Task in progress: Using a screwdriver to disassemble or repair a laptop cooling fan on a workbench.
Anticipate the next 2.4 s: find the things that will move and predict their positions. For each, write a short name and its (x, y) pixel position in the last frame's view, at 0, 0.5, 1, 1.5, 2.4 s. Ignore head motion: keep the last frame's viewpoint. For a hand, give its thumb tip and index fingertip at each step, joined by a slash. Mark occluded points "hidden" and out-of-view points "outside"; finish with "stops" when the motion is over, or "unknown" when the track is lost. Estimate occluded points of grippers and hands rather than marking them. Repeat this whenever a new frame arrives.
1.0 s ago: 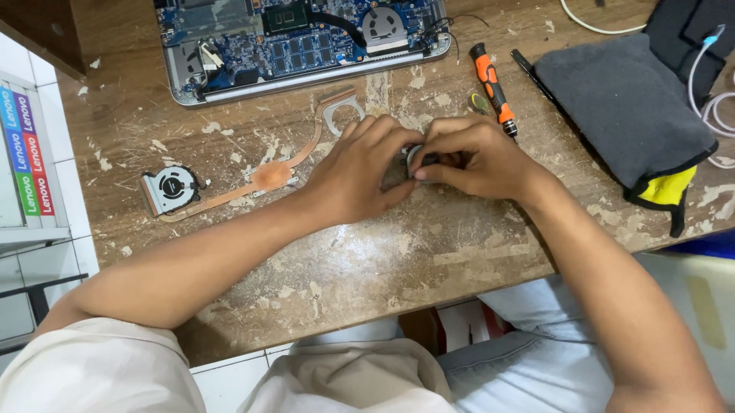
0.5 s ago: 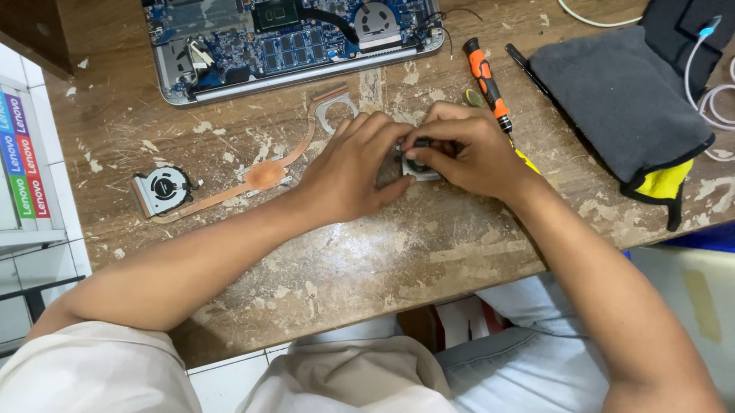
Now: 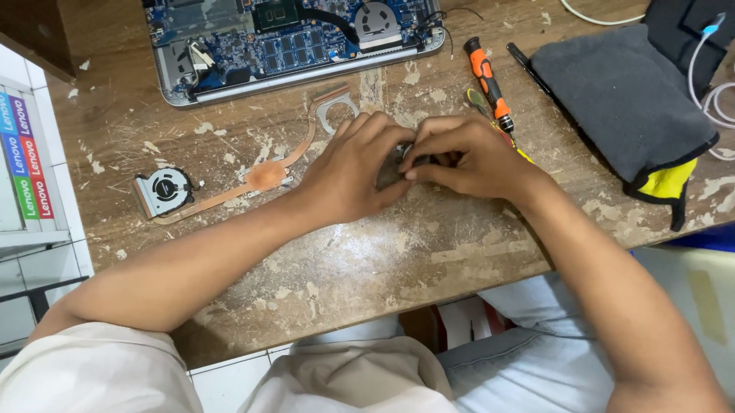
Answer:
right hand: (403, 170)/(399, 164) (407, 154)/(400, 148) (406, 166)/(403, 160) (407, 153)/(402, 147) (403, 160)/(406, 154)

